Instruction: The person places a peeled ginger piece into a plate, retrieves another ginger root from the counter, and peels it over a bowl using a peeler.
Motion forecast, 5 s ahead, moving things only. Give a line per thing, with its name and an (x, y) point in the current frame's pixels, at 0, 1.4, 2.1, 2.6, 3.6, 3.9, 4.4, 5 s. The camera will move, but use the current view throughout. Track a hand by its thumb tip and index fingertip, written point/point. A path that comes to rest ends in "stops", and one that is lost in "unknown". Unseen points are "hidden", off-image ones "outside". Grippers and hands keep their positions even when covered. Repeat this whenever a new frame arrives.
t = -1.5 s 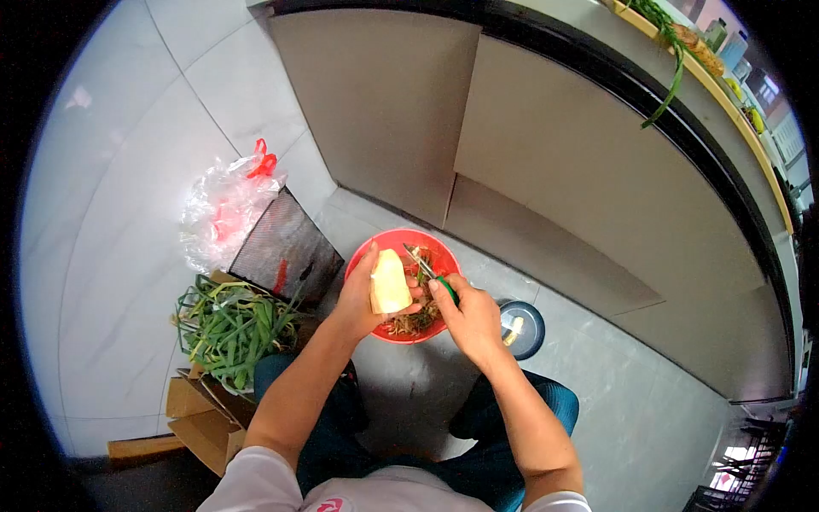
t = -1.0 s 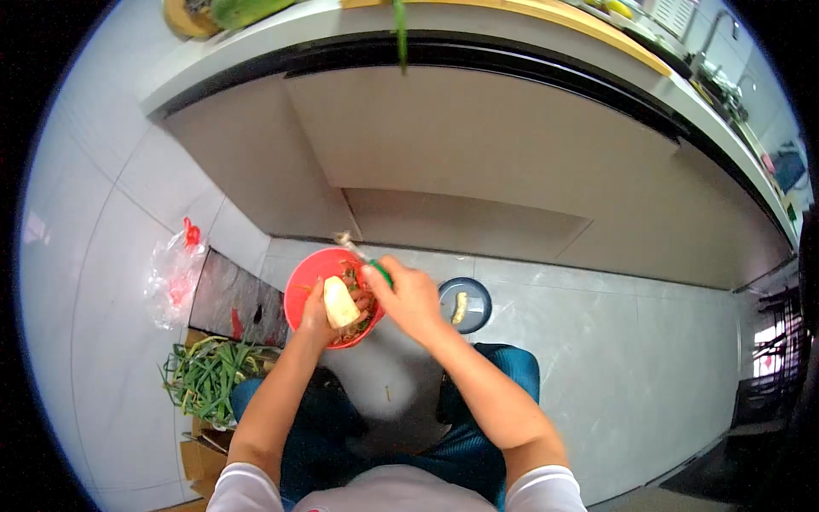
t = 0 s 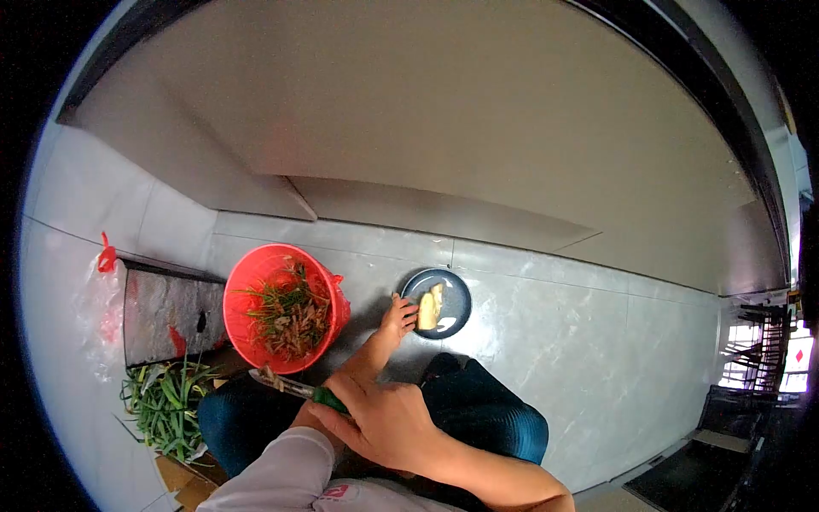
green-handled peeler: (312, 393) (270, 337) (311, 355) (308, 354) (296, 352) (285, 362) (249, 343) (242, 320)
long brown ginger root: hidden hidden hidden hidden hidden hidden (206, 370) (229, 359)
left hand: (393, 292)/(408, 299) (267, 308)/(267, 299) (267, 306)/(249, 299) unknown
right hand: (318, 410)/(345, 396) (273, 352)/(291, 335) (313, 368)/(333, 352) (309, 374)/(329, 351) (296, 370)/(316, 347) (283, 377)/(306, 362) (243, 353)/(254, 358) (230, 343)/(240, 328)

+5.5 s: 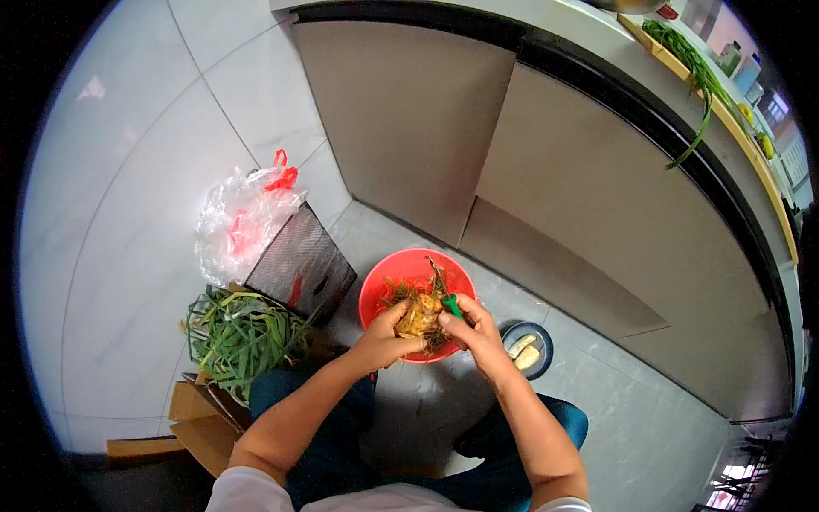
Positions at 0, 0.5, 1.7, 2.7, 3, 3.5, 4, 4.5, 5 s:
green-handled peeler: (448, 300) (439, 329) (441, 333) (465, 316) (451, 337) (459, 333) (460, 321) (459, 314) (455, 316)
long brown ginger root: (418, 316) (401, 313) (415, 329) (427, 323) (426, 323) (430, 323) (426, 321) (414, 312) (421, 320)
left hand: (425, 342)/(426, 302) (420, 326)/(415, 308) (425, 341)/(419, 327) (435, 337)/(428, 307) (427, 334)/(422, 306) (430, 335)/(425, 309) (424, 328)/(422, 303) (420, 328)/(417, 308) (431, 335)/(425, 316)
right hand: (442, 315)/(439, 306) (435, 336)/(444, 331) (436, 340)/(444, 337) (467, 325)/(473, 334) (449, 344)/(459, 342) (459, 341)/(463, 341) (457, 328)/(461, 337) (462, 324)/(468, 330) (451, 325)/(465, 322)

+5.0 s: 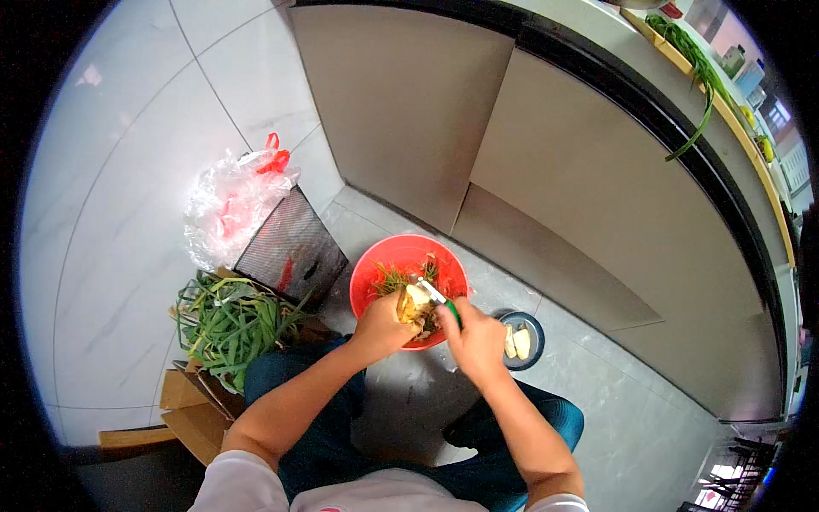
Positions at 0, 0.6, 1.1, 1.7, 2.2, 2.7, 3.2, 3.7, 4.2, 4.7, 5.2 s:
green-handled peeler: (447, 302) (441, 304) (487, 277) (453, 305) (446, 300) (419, 322) (431, 311) (443, 296) (433, 301) (414, 320) (431, 304)
long brown ginger root: (412, 306) (393, 293) (423, 290) (401, 325) (395, 324) (391, 323) (391, 322) (392, 324) (392, 321) stops
left hand: (422, 321)/(417, 301) (379, 265)/(399, 269) (387, 270)/(410, 277) (421, 332)/(426, 312) (408, 340)/(408, 327) (402, 341)/(400, 325) (404, 339)/(402, 315) (405, 344)/(406, 327) (405, 343)/(406, 321) (402, 333)/(405, 320) (401, 336)/(407, 321)
right hand: (442, 311)/(457, 308) (426, 318)/(427, 314) (474, 288)/(466, 288) (450, 316)/(458, 307) (444, 308)/(456, 310) (415, 327)/(429, 324) (429, 318)/(437, 322) (440, 304)/(451, 307) (428, 312)/(439, 313) (412, 326)/(425, 320) (429, 309)/(433, 313)

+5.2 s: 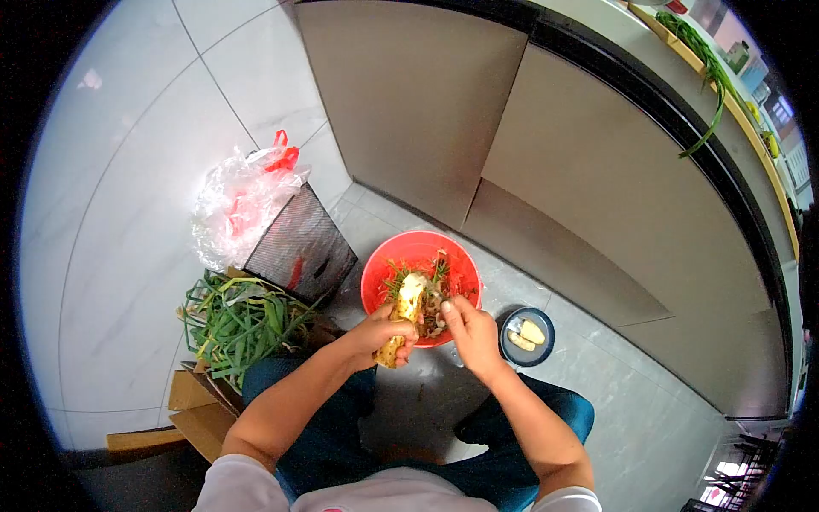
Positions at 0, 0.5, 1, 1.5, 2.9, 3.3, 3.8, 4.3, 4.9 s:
green-handled peeler: (445, 302) (446, 299) (432, 321) (446, 301) (459, 288) (452, 299) (443, 305) (455, 290) (433, 316)
long brown ginger root: (402, 317) (405, 320) (403, 322) (400, 316) (412, 317) (409, 316) (406, 316) (402, 311) (408, 298)
left hand: (416, 335)/(421, 320) (420, 337)/(421, 327) (419, 338)/(420, 333) (418, 329)/(419, 320) (410, 337)/(412, 305) (407, 335)/(399, 301) (421, 333)/(423, 317) (400, 277)/(427, 312) (398, 264)/(427, 283)
right hand: (444, 307)/(447, 311) (448, 305)/(455, 310) (428, 329)/(441, 325) (447, 304)/(449, 311) (464, 295)/(471, 299) (448, 307)/(463, 306) (443, 312)/(445, 312) (457, 297)/(455, 306) (431, 328)/(447, 313)

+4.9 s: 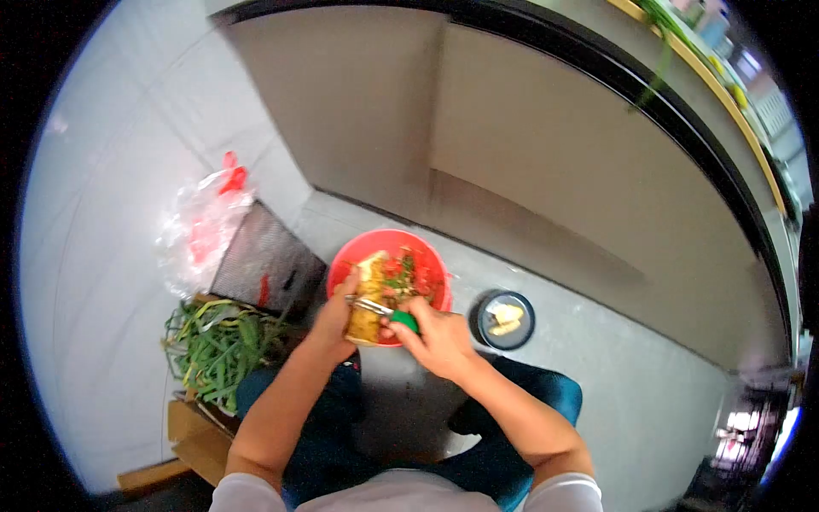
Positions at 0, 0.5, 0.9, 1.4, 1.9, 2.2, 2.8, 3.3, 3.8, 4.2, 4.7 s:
green-handled peeler: (393, 315) (394, 313) (385, 321) (391, 299) (416, 275) (389, 309) (400, 306) (413, 283) (418, 280) (407, 292) (414, 298)
long brown ginger root: (367, 300) (365, 306) (361, 308) (362, 315) (367, 315) (367, 312) (365, 311) (364, 314) (369, 314) (344, 284) (368, 275)
left hand: (352, 267)/(384, 282) (349, 278)/(384, 293) (345, 285)/(381, 295) (348, 289)/(379, 303) (353, 290)/(382, 309) (350, 287)/(379, 306) (350, 283)/(380, 301) (351, 288)/(381, 303) (356, 287)/(387, 302) (358, 275)/(361, 275) (394, 290)/(376, 267)
right hand: (392, 327)/(407, 310) (396, 324)/(407, 314) (384, 334)/(396, 324) (389, 308)/(397, 305) (418, 281)/(422, 286) (389, 318)/(397, 311) (398, 317)/(403, 319) (416, 291)/(417, 296) (416, 287)/(423, 286) (410, 298)/(421, 292) (419, 308)/(429, 297)

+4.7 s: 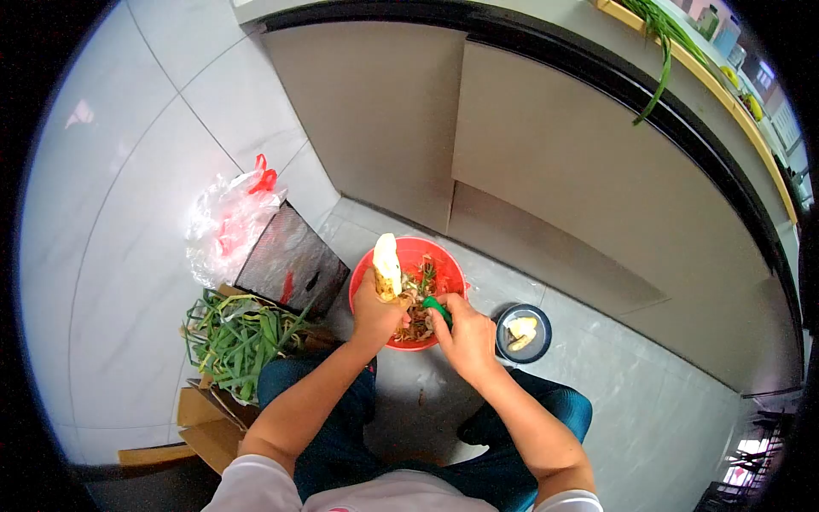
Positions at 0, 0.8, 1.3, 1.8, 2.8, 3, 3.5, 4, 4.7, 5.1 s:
green-handled peeler: (430, 302) (436, 308) (445, 298) (437, 280) (414, 288) (416, 299) (429, 304) stops
long brown ginger root: (388, 279) (399, 279) (384, 277) (388, 293) (361, 275) (373, 276) (388, 277) (388, 278) (388, 281) (370, 272)
left hand: (412, 294)/(395, 272) (420, 296)/(412, 287) (404, 286)/(395, 278) (408, 295)/(406, 292) (383, 277)/(378, 269) (396, 279)/(389, 273) (411, 282)/(403, 275) (410, 288)/(402, 276) (412, 291)/(407, 283) (395, 280)/(388, 274)
right hand: (434, 312)/(444, 303) (439, 318)/(451, 309) (448, 306)/(458, 301) (422, 298)/(436, 291) (417, 292)/(403, 308) (418, 302)/(404, 319) (434, 305)/(415, 321) stops

